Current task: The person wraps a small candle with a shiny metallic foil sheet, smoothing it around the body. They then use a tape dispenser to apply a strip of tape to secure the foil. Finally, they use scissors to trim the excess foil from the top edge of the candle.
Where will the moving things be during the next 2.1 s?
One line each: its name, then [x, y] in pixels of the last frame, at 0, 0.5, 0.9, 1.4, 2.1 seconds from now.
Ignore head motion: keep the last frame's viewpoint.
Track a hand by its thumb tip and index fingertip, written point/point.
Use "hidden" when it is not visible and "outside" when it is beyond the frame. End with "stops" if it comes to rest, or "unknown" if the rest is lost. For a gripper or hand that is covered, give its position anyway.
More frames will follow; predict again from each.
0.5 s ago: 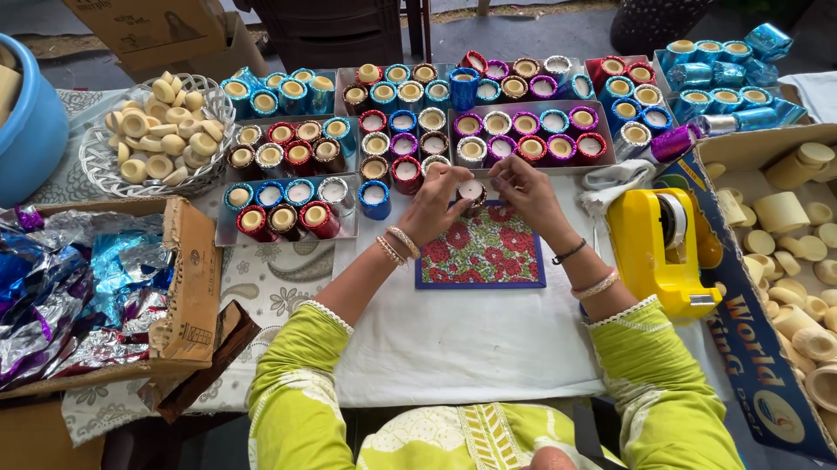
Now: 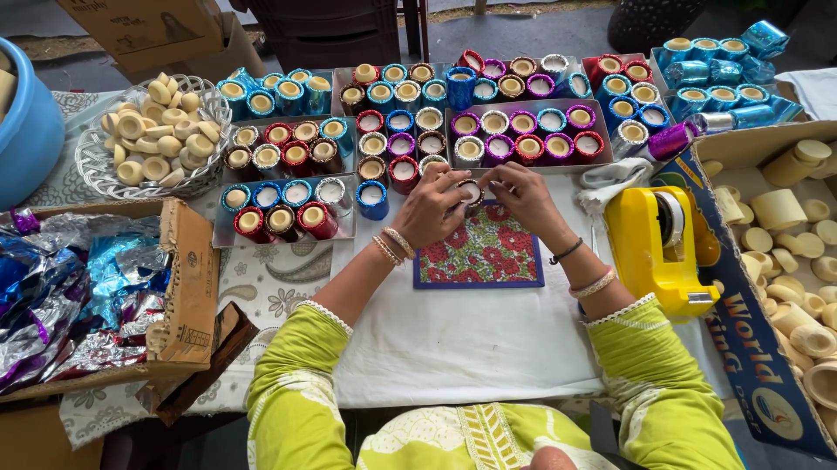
left hand: [461, 207]/[467, 197] [461, 215]/[462, 193] [459, 215]/[463, 192] [461, 215]/[463, 182] [472, 214]/[458, 178]
right hand: [489, 187]/[482, 183] [492, 204]/[478, 195] [493, 206]/[479, 195] [500, 194]/[489, 180] [494, 199]/[484, 188]

